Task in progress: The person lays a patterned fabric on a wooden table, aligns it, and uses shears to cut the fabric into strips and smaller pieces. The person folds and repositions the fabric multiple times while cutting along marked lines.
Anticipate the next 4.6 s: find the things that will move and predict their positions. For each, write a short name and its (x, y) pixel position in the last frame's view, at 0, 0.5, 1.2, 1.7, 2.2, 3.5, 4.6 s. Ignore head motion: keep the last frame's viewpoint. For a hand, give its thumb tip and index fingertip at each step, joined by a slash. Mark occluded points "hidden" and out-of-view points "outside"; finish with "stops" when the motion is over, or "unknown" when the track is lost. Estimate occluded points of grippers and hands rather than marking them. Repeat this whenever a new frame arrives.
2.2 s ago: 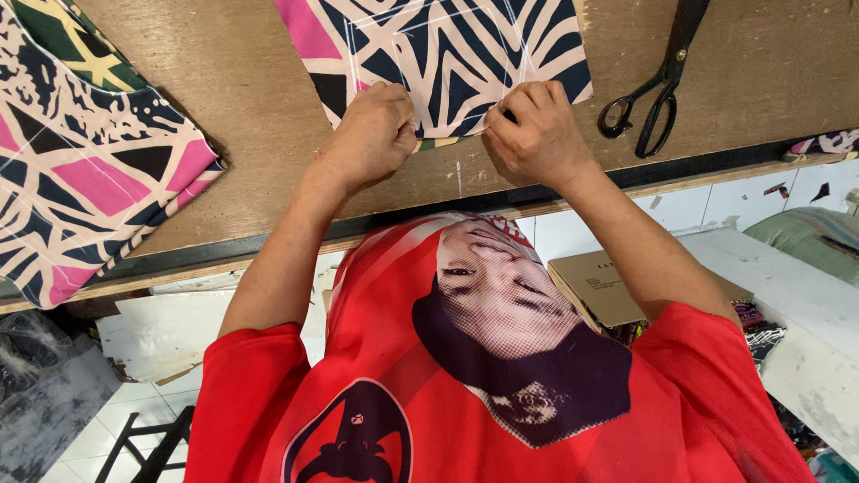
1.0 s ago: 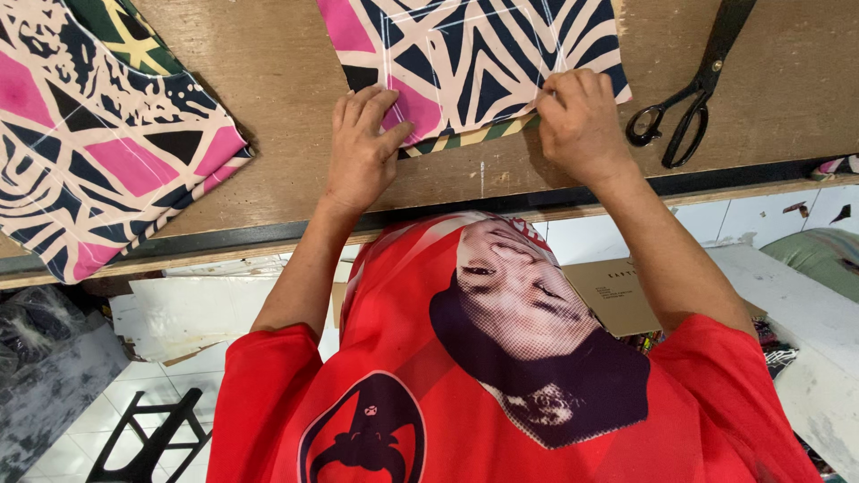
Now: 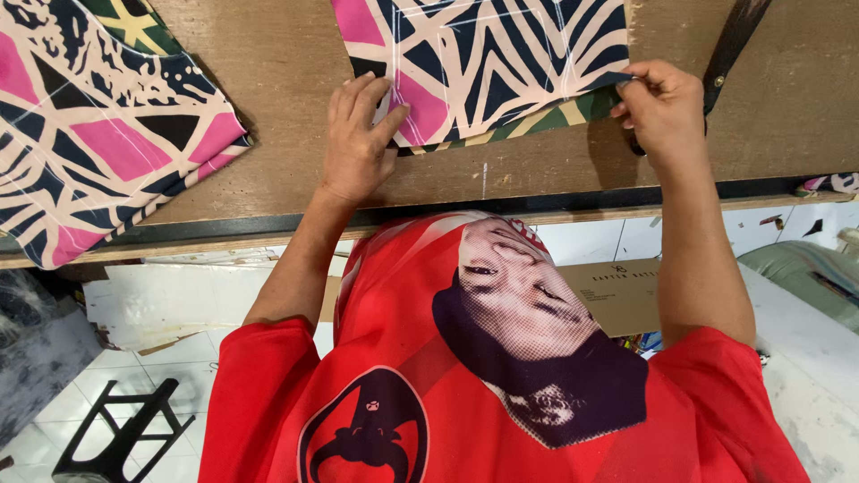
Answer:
left hand: (386, 136)/(406, 106) (399, 103)/(379, 46) (365, 100)/(403, 80) (388, 95)/(408, 77) (390, 107)/(408, 88) (401, 116)/(412, 112) (390, 121)/(415, 116)
right hand: (625, 81)/(618, 76) (611, 45)/(614, 39) (617, 39)/(613, 40) (624, 54)/(612, 58) (613, 2)/(606, 8) (620, 4)/(610, 12) (626, 14)/(612, 14)

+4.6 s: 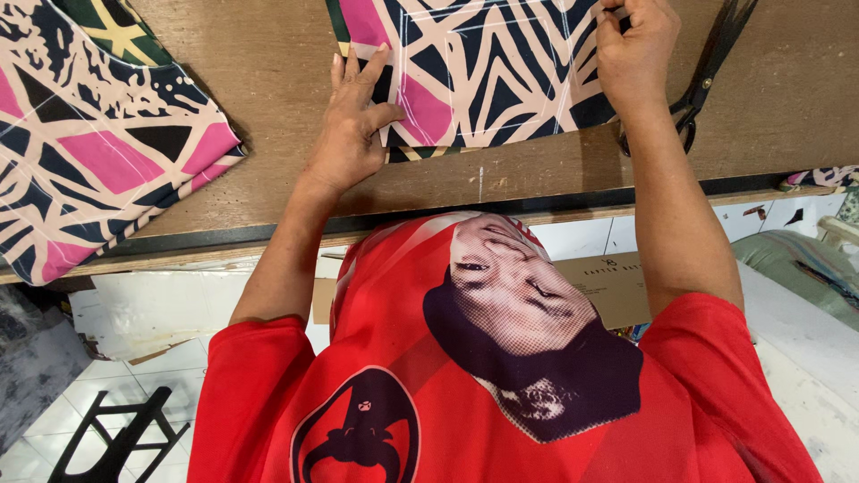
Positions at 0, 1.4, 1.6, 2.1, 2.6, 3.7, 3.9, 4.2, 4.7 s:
pink and navy patterned fabric piece: (476, 54) (478, 54) (477, 54) (472, 47) (474, 39) (471, 33) (465, 31) (467, 29) (465, 41)
left hand: (377, 126)/(402, 121) (378, 123)/(404, 117) (375, 122)/(403, 116) (381, 124)/(404, 109) (385, 120)/(399, 109) (375, 121)/(401, 106) (373, 123)/(398, 105) (366, 128)/(393, 97) (379, 107)/(376, 79)
right hand: (611, 12)/(598, 14) (615, 10)/(605, 15) (612, 6)/(605, 16) (620, 9)/(622, 27) (618, 6)/(621, 32) (618, 5)/(611, 2) (609, 9)/outside (506, 66)/(510, 45) (456, 76)/(459, 65)

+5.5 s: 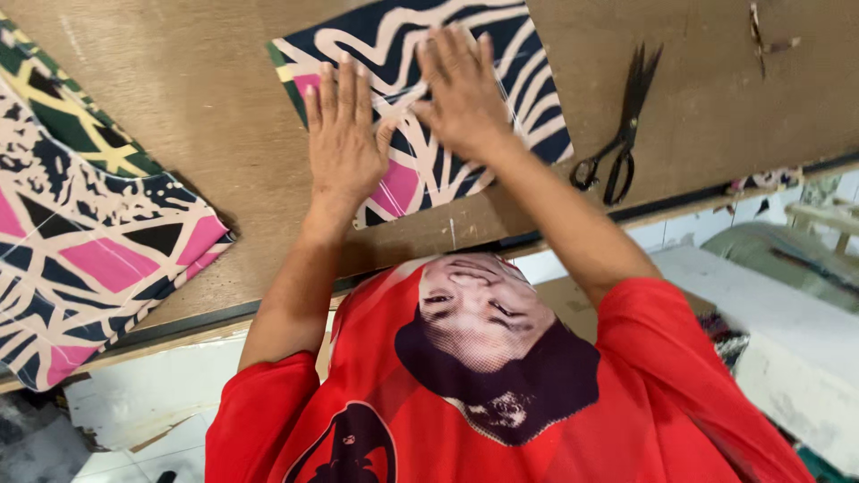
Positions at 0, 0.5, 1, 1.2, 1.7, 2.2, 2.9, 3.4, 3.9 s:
pink and navy patterned fabric piece: (423, 105) (420, 115) (416, 110) (413, 105) (397, 106) (397, 106) (387, 106) stops
black tailor's shears: (627, 131) (627, 131) (627, 131) (640, 126) (609, 175) (505, 194) (501, 193) (501, 184) (506, 172)
left hand: (393, 117)/(359, 69) (392, 117)/(353, 70) (493, 150)/(492, 103) (492, 155)/(491, 111) (486, 165)/(483, 152) (485, 165)/(486, 143) stops
right hand: (413, 108)/(426, 44) (623, 152)/(641, 138) (611, 177)/(643, 157) (606, 175)/(643, 153) (607, 199)/(604, 210) (518, 239)/(511, 244) (503, 231)/(504, 242) (501, 215)/(501, 229) (511, 206)/(512, 222)

